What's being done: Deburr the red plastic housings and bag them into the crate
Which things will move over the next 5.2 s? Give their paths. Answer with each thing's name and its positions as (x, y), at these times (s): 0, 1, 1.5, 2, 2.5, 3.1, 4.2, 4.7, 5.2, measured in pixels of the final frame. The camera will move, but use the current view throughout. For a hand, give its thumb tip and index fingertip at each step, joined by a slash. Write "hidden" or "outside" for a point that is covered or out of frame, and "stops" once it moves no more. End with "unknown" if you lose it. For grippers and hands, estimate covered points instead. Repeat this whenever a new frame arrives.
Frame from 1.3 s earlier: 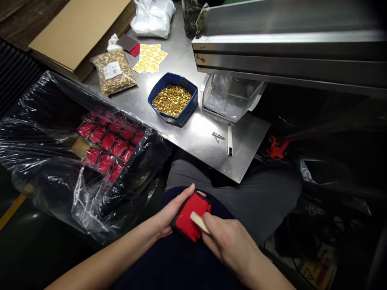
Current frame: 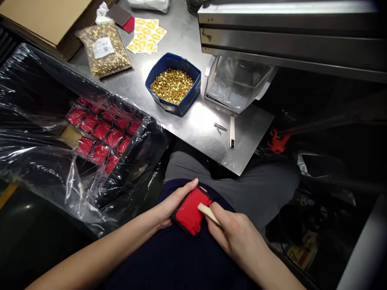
red and black plastic housing: (192, 211) (192, 209) (194, 209) (194, 210) (195, 208) (194, 210) (183, 194) (183, 185) (191, 185)
beige half-round scraper: (208, 213) (202, 210) (201, 216) (212, 220) (202, 220) (208, 225) (213, 139) (202, 117) (202, 117)
left hand: (199, 179)/(208, 193) (198, 179)/(207, 194) (200, 179)/(208, 194) (200, 178)/(208, 193) (203, 179)/(209, 195) (206, 180)/(211, 199) (173, 172)/(186, 171) (177, 178)/(190, 174) (192, 181)/(196, 164)
right hand: (207, 223)/(207, 228) (207, 222)/(205, 223) (207, 224)/(209, 229) (213, 223)/(215, 228) (207, 225)/(210, 230) (209, 228)/(213, 233) (215, 134)/(218, 141) (287, 145)/(279, 137) (287, 147)/(273, 139)

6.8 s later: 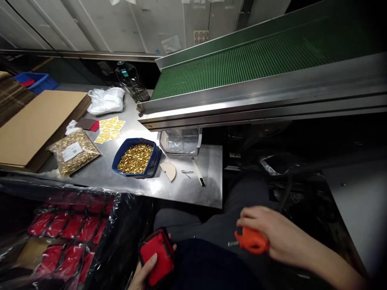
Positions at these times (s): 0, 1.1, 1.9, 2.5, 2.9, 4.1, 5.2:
red and black plastic housing: (157, 255) (199, 194) (197, 198) (197, 198) (197, 198) (197, 198) (190, 194)
orange air blow gun: (252, 240) (236, 162) stops
small clear plastic bag: hidden hidden (183, 141) (202, 185) (223, 194) (238, 208) (171, 230)
left hand: (158, 250)/(161, 237) (186, 184)/(182, 181) (186, 145)/(186, 146) (194, 186)/(192, 179) unknown
right hand: (260, 230)/(245, 226) (241, 161)/(244, 158) (249, 202)/(249, 200) (199, 190)/(194, 189) (226, 213)/(220, 209) (246, 210)/(259, 225) (186, 206)/(202, 186)

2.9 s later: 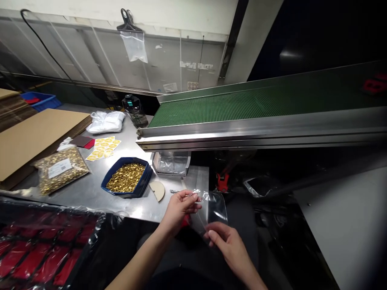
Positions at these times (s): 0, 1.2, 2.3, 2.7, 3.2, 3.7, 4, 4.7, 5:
red and black plastic housing: (185, 219) (185, 219) (177, 213) (190, 229) (168, 257) (175, 252) (176, 259) (186, 243) (185, 244)
small clear plastic bag: (207, 212) (220, 227) (154, 256) (167, 254) (169, 252) (176, 248) (178, 253) (187, 237) (186, 240)
right hand: (208, 231)/(203, 229) (227, 228)/(238, 245) (172, 227)/(189, 206) (199, 244)/(200, 218) (195, 265)/(175, 255) (194, 262)/(177, 249) (200, 267)/(183, 247) (193, 254)/(196, 223) (188, 257)/(197, 224)

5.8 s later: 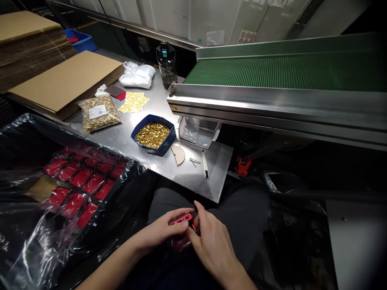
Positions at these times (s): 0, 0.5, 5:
right hand: (189, 222)/(197, 201) (196, 226)/(199, 241) unknown

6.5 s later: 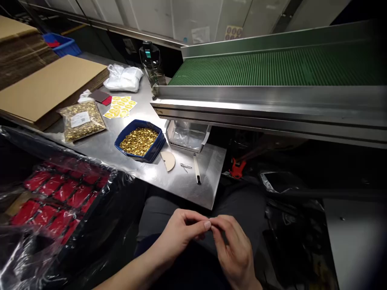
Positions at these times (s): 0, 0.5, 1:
small brass inserts: (210, 222) (213, 225) (216, 230)
left hand: (214, 224)/(214, 228) (214, 232)/(211, 227) (207, 234)/(211, 235)

